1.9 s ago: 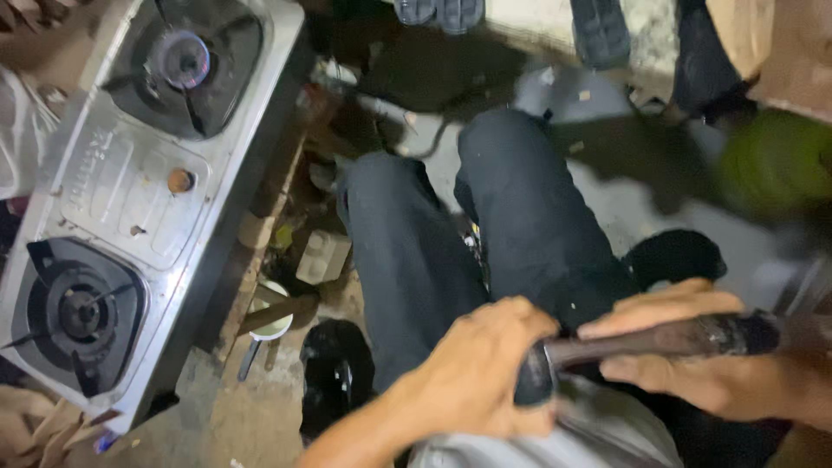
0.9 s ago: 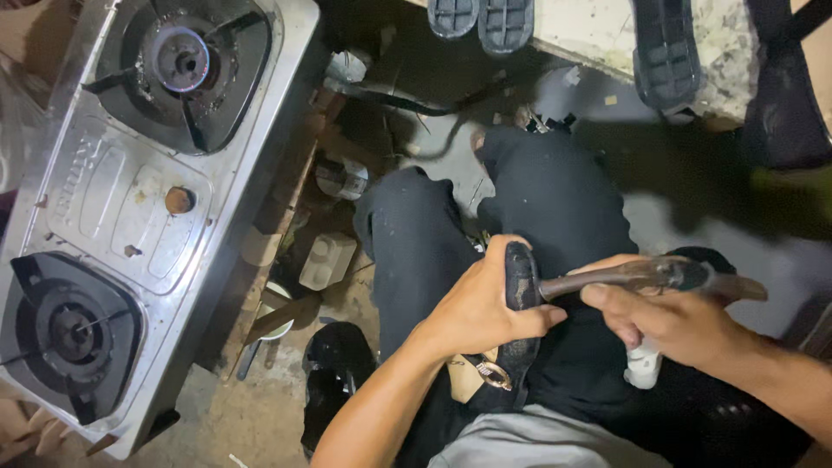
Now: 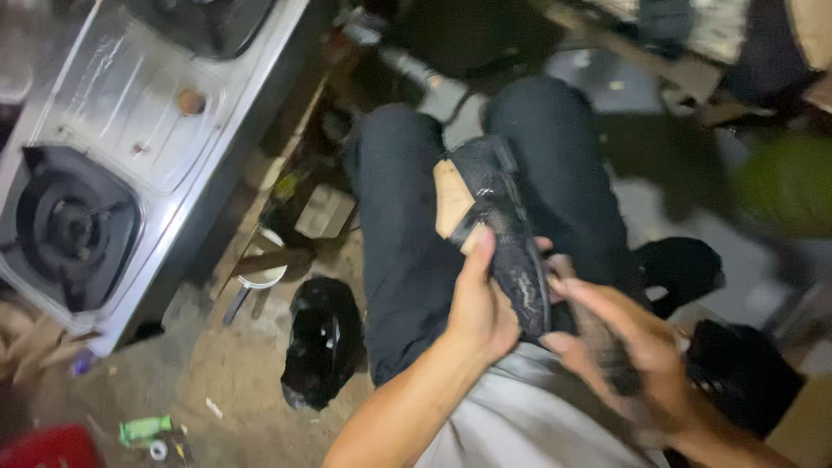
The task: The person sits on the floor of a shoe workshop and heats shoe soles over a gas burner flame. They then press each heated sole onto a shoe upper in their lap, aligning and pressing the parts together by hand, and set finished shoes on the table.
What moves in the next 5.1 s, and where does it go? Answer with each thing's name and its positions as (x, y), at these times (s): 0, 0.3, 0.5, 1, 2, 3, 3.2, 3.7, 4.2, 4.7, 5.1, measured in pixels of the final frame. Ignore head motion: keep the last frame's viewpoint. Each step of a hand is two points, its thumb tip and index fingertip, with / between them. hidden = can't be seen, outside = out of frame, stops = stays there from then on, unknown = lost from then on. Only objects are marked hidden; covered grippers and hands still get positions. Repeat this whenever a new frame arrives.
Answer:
black lace shoe with gold buckle: (501, 234) (490, 226) (480, 220) (473, 219) (499, 231) (488, 247) (484, 242) (482, 208) (495, 197) (476, 223) (492, 308)
hammer with white-wrapped handle: (608, 354) (631, 383) (604, 357) (587, 254) (623, 217) (619, 232) (607, 222) (600, 189) (618, 163) (628, 272) (636, 325)
left hand: (475, 230)/(539, 237) (470, 229)/(532, 247) (465, 236)/(515, 249) (450, 236)/(508, 264) (467, 215)/(476, 186) (465, 189)/(462, 167) (468, 180)/(468, 163) (480, 164)/(477, 150) (496, 157)/(491, 137) (492, 260)/(477, 208) (501, 351)/(490, 298)
right hand: (569, 346)/(581, 288) (575, 359)/(576, 321) (539, 340)/(539, 308) (541, 245)/(536, 234) (558, 213)/(540, 215) (564, 231)/(544, 229) (558, 221)/(541, 223) (549, 194)/(537, 198) (555, 171)/(552, 184) (558, 275)/(544, 240) (576, 345)/(551, 321)

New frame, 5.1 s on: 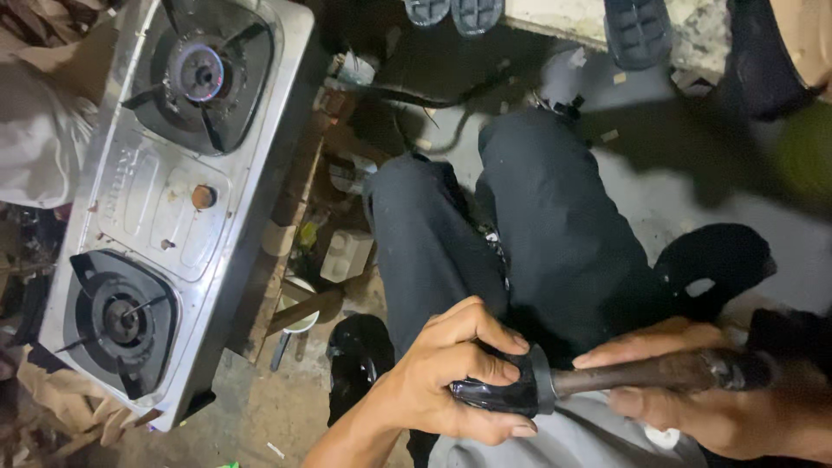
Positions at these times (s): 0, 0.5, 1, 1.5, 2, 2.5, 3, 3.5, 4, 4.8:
black lace shoe with gold buckle: (507, 386) (517, 391) (495, 330) (505, 261) (508, 269) (505, 270) (512, 283) (481, 265) (482, 221) (483, 218)
hammer with white-wrapped handle: (676, 374) (639, 373) (565, 437) (662, 345) (650, 319) (636, 302) (655, 330) (597, 337) (710, 371) (787, 391)
left hand: (523, 433)/(502, 378) (528, 430)/(509, 382) (453, 331)/(512, 320) (501, 291)/(515, 267) (506, 303)/(511, 277) (500, 307)/(512, 284) (509, 331)/(512, 288) (439, 330)/(423, 269) (411, 239)/(409, 218) (405, 223)/(412, 211)
right hand: (611, 401)/(581, 372) (588, 414)/(571, 304) (569, 426)/(541, 389) (606, 345)/(592, 319) (596, 321)/(579, 305) (578, 302)/(561, 295) (599, 339)/(589, 317) (578, 359)/(568, 310) (598, 360)/(582, 292) (592, 311)/(599, 299)

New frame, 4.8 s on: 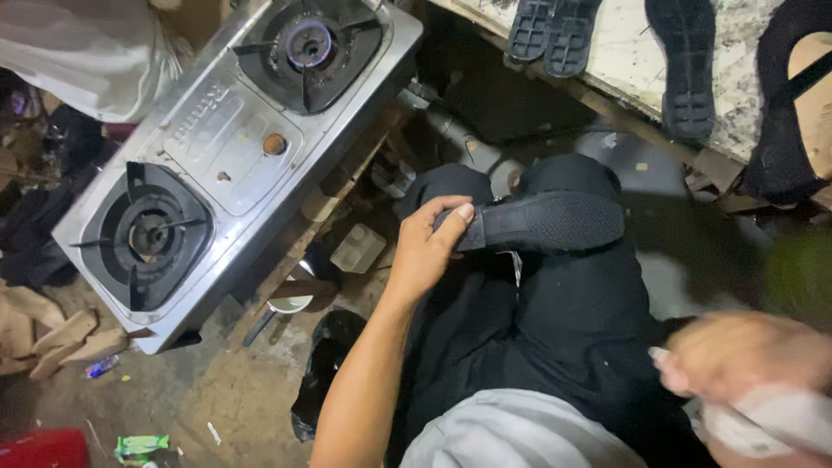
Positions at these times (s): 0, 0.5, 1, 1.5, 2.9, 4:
black lace shoe with gold buckle: (533, 224) (537, 224) (541, 231) (544, 230) (529, 241) (546, 242)
hammer with white-wrapped handle: (774, 423) (779, 407) (653, 270) (740, 326) (595, 278) outside
left hand: (465, 209)/(469, 204) (465, 209)/(470, 202) (514, 279)/(512, 194) (515, 273)/(506, 196) (515, 278)/(501, 207) (517, 284)/(501, 217)
right hand: (609, 328)/(616, 321) (676, 354)/(655, 324) (635, 329)/(645, 301) (646, 361)/(653, 341) (595, 314)/(602, 286) (733, 356)/(740, 326)

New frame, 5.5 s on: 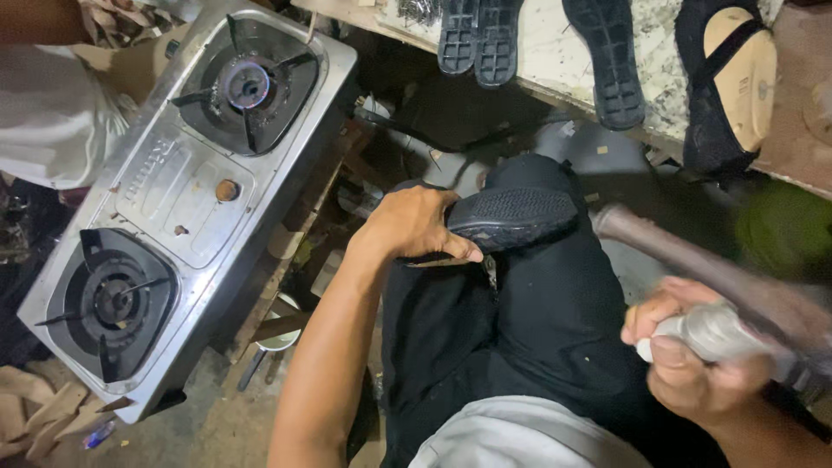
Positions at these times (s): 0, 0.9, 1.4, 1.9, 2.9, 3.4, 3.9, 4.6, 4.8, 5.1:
black lace shoe with gold buckle: (494, 221) (476, 218) (479, 217) (479, 215) (477, 210) (465, 236) (477, 304) (472, 264) (478, 286) (478, 294)
hammer with white-wrapped handle: (722, 319) (547, 248) (522, 253) (496, 254) (619, 230) (624, 281) (595, 287) (580, 226) (588, 256) (588, 293)
left hand: (472, 262)/(450, 208) (438, 261)/(412, 198) (436, 257)/(410, 203) (438, 257)/(403, 189) (426, 230)/(416, 187) (422, 267)/(397, 191) (483, 250)/(490, 233) (483, 222)/(483, 218) (485, 228)/(489, 226) (484, 228)/(488, 230)
right hand: (637, 321)/(641, 283) (541, 286)/(551, 252) (519, 293)/(533, 267) (498, 299)/(500, 278) (595, 272)/(595, 249) (588, 303)/(596, 249) (576, 270)/(557, 251) (529, 225)/(518, 235) (546, 245)/(532, 250) (537, 279)/(527, 276)

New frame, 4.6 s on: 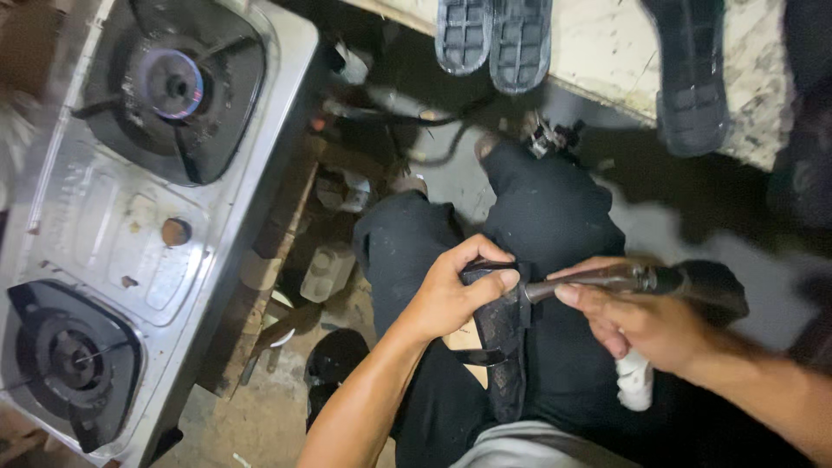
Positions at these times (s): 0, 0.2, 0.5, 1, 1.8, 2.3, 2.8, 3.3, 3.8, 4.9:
black lace shoe with gold buckle: (497, 335) (504, 358) (503, 366) (500, 372) (487, 367) (580, 375) (542, 360) (551, 362) (560, 300) hidden
hammer with white-wrapped handle: (637, 296) (642, 326) (641, 374) (717, 368) hidden hidden hidden hidden hidden hidden
left hand: (510, 281)/(508, 270) (512, 286)/(515, 277) (510, 286)/(513, 283) (497, 292)/(505, 281) (372, 310)/(387, 282) (514, 415)/(499, 351) (508, 402)/(513, 359) (519, 414)/(518, 366) (485, 463)/(536, 361) (452, 296)/(451, 284)
right hand: (571, 292)/(551, 290) (590, 312)/(567, 304) (577, 354)/(561, 336) (659, 352)/(645, 316) (758, 375)/(821, 305) (681, 338)/(662, 297) (616, 348)/(606, 287) (617, 357)/(611, 294) (547, 415)/(604, 336) unknown

